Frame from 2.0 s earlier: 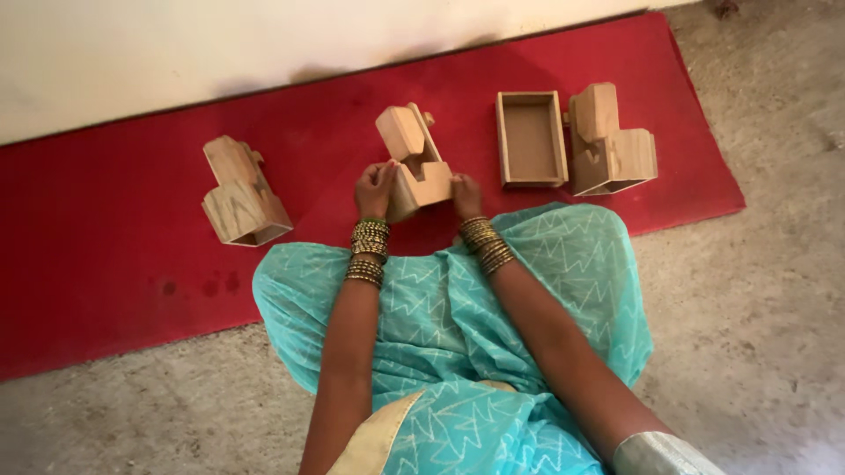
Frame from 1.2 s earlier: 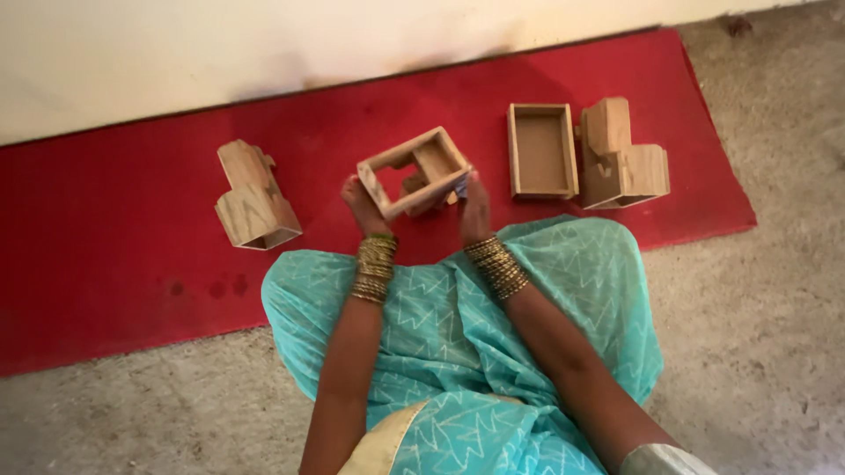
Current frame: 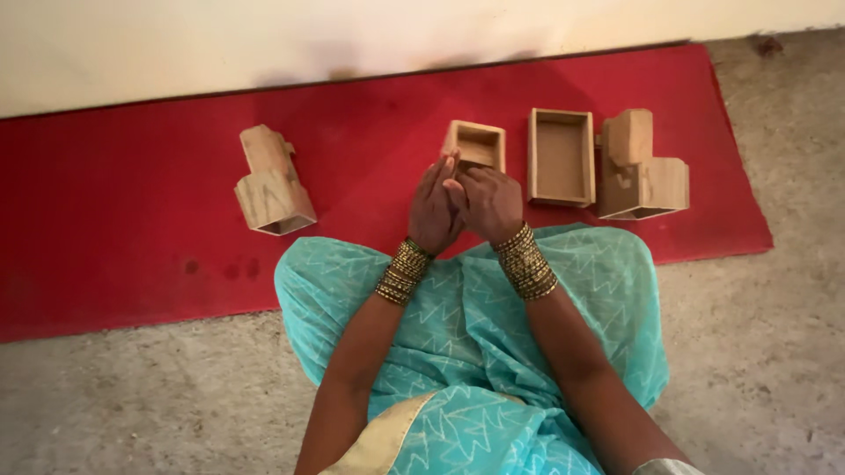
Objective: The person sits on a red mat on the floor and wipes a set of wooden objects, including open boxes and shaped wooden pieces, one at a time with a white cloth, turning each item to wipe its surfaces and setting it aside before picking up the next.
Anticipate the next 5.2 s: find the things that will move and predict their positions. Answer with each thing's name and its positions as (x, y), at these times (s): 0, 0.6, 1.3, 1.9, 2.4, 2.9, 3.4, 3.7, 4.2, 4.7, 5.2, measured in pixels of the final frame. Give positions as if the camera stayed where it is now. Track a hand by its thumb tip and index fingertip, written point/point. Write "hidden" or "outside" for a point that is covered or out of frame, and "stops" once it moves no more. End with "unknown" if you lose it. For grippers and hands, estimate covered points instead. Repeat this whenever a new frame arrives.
shaped wooden holder: (473, 153) (442, 174) (404, 197) (453, 190) (446, 188) (442, 191) (444, 191) (444, 191) (442, 196) (452, 182) (461, 186)
small white cloth: (487, 181) (510, 185) hidden hidden hidden (481, 167) (475, 157) (471, 152) (466, 144) (461, 163) (465, 166)
left hand: (467, 194)/(448, 158) (470, 202)/(450, 197) (451, 206)/(423, 190) (407, 186)/(418, 185) (397, 186)/(409, 186) (404, 187)/(414, 184) (405, 192)/(415, 188) (406, 192)/(413, 189) (412, 186)/(424, 185) (440, 175)/(435, 166) (467, 198)/(458, 182)
right hand: (449, 181)/(462, 187) (539, 157)/(510, 173) (461, 175)/(442, 185) (453, 173)/(451, 170) (509, 153)/(498, 172) (475, 159)/(474, 142) (478, 135)/(476, 117) (466, 151)/(488, 120) (445, 152)/(457, 139) (464, 186)/(441, 143) (462, 170)/(457, 132)

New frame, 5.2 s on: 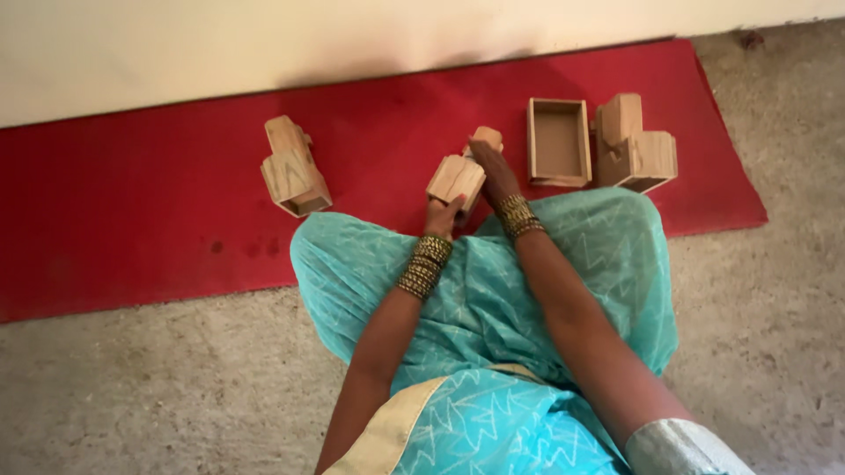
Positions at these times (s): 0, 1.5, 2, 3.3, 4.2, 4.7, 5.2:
shaped wooden holder: (465, 173) (440, 176) (443, 171) (455, 175) (446, 156) (458, 166) (450, 176)
small white cloth: (469, 152) (454, 130) hidden (479, 177) hidden hidden (482, 142)
left hand: (472, 182)/(462, 170) (401, 184)/(414, 183) (404, 179)/(416, 179) (431, 180)/(434, 180) (415, 168)/(420, 168) (461, 185)/(415, 148) (443, 172)/(406, 149)
right hand: (466, 156)/(460, 120) (440, 131)/(454, 98) (471, 172)/(460, 156) (477, 173)/(468, 170) (479, 172)/(472, 145) (493, 163)/(482, 148) (480, 155)/(484, 121)

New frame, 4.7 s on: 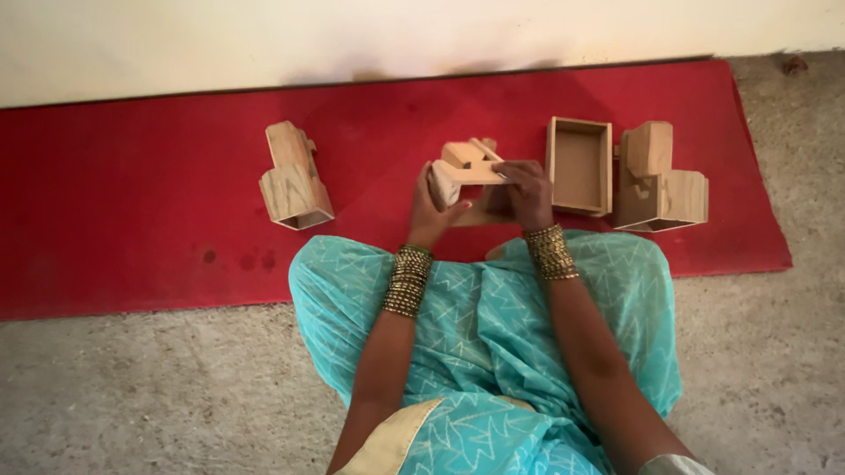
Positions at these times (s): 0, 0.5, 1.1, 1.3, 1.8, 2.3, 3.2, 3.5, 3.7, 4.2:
shaped wooden holder: (470, 181) (461, 191) (454, 187) (466, 193) (487, 193) (588, 134) (733, 173) (725, 173) stops
shaped wooden holder: (296, 178) (296, 178) (296, 178) (296, 178) (296, 178) (296, 178) (289, 173) (294, 174) (300, 170) (443, 167)
small white cloth: hidden (497, 161) (485, 196) (481, 207) (472, 234) (585, 200) (715, 229) (720, 242) (745, 249) (559, 196)
left hand: (471, 202)/(426, 159) (453, 190)/(416, 161) (426, 186)/(400, 161) (440, 196)/(413, 165) (462, 218)/(435, 176) (477, 236)/(462, 185) (313, 168)/(254, 150) (315, 179)/(233, 168) (313, 171)/(250, 167) (432, 169)/(386, 160)
right hand: (507, 182)/(497, 166) (494, 173)/(502, 139) (448, 218)/(456, 206) (452, 207)/(463, 210) (463, 194)/(467, 187) (624, 167)/(614, 167) (764, 202)/(750, 195) (792, 223)/(771, 208) (822, 232)/(796, 217) (605, 149)/(590, 164)

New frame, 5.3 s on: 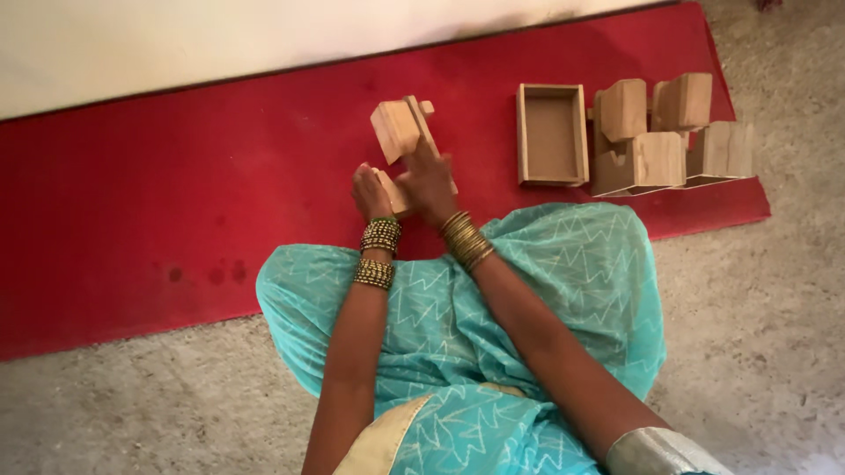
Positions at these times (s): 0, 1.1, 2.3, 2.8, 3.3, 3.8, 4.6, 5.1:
shaped wooden holder: (405, 152) (443, 144) (441, 149) (449, 151) (449, 176) stops
small white cloth: hidden (437, 156) hidden hidden (394, 177) (409, 156) (458, 171) (509, 148)
left hand: (361, 150)/(364, 151) (424, 142)/(441, 128) (425, 148)/(422, 135) (393, 139)/(413, 164) (360, 154)/(414, 153) (408, 162)/(415, 171) (401, 166)/(410, 176) (403, 159)/(413, 160)
right hand: (394, 163)/(403, 131) (436, 176)/(438, 145) (432, 117)/(452, 136) (478, 119)/(464, 133) (391, 176)/(388, 161) (398, 151)/(395, 116) (464, 146)/(458, 140) (512, 134)/(508, 125)

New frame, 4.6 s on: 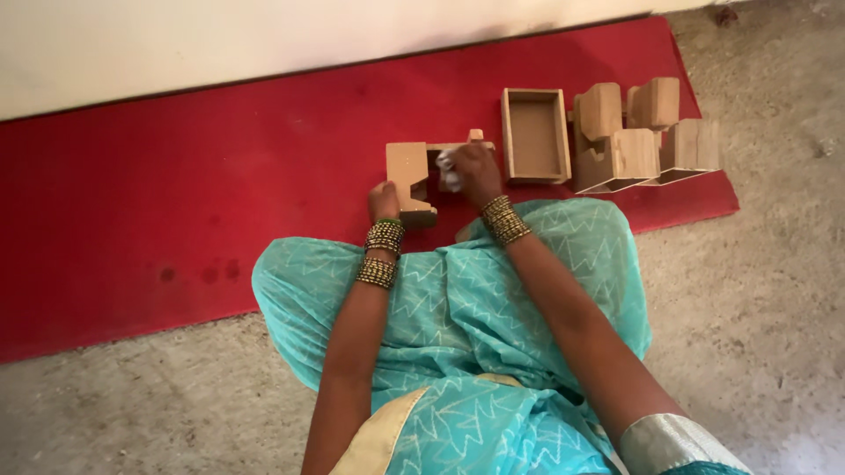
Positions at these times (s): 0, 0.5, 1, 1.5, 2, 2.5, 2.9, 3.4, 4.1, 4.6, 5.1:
shaped wooden holder: (429, 175) (432, 174) (422, 157) (422, 158) (413, 160) (417, 164) (420, 165) (412, 159) (432, 154) (452, 153) (423, 165)
small white cloth: (448, 170) (495, 149) (457, 148) (436, 146) (438, 184) (440, 178) (442, 173) (444, 167) (481, 145) (468, 181) (419, 185)
left hand: (391, 168)/(400, 178) (393, 161)/(403, 162) (399, 161)/(394, 145) (414, 172)/(400, 152) (371, 145)/(372, 138) (379, 151)/(373, 146) (426, 186)/(347, 146) (402, 172)/(353, 141) (391, 171)/(390, 156) (406, 176)/(399, 138) (407, 169)/(399, 124)
right hand: (453, 146)/(446, 140) (498, 134)/(494, 127) (471, 134)/(464, 120) (441, 156)/(431, 141) (436, 172)/(427, 158) (437, 195)/(414, 161) (431, 187)/(413, 165) (452, 172)/(440, 160) (478, 138)/(474, 123) (453, 167)/(465, 130) (415, 193)/(437, 143)

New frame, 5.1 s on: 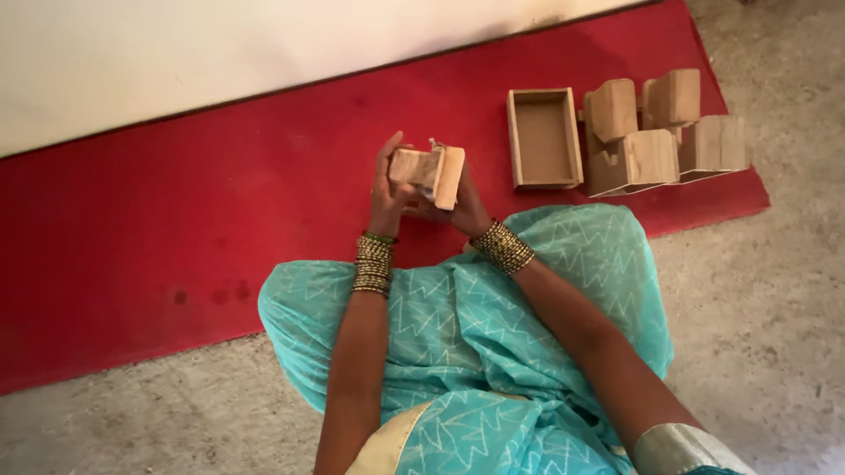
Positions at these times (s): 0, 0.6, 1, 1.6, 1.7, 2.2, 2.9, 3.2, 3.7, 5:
shaped wooden holder: (428, 175) (432, 168) (436, 179) (438, 177) (434, 178) (450, 166) (438, 188) (440, 189) (431, 182) (441, 189)
small white cloth: (425, 195) (490, 169) (469, 151) (458, 198) (440, 202) hidden hidden hidden (405, 203) (452, 172)
left hand: (411, 183)/(402, 135) (440, 183)/(420, 140) (450, 194)/(431, 153) (446, 193)/(432, 153) (443, 192)/(430, 153) (468, 196)/(437, 144) (397, 166)/(415, 151) (399, 166)/(402, 153) (380, 164)/(387, 152) (405, 159)/(402, 142)
right hand: (422, 203)/(442, 151) (492, 174)/(484, 161) (456, 165)/(457, 123) (468, 197)/(455, 177) (445, 191)/(441, 160) (445, 134)/(452, 125) (417, 182)/(410, 141) (423, 187)/(437, 149) (422, 205)/(412, 190) (455, 177)/(450, 167)

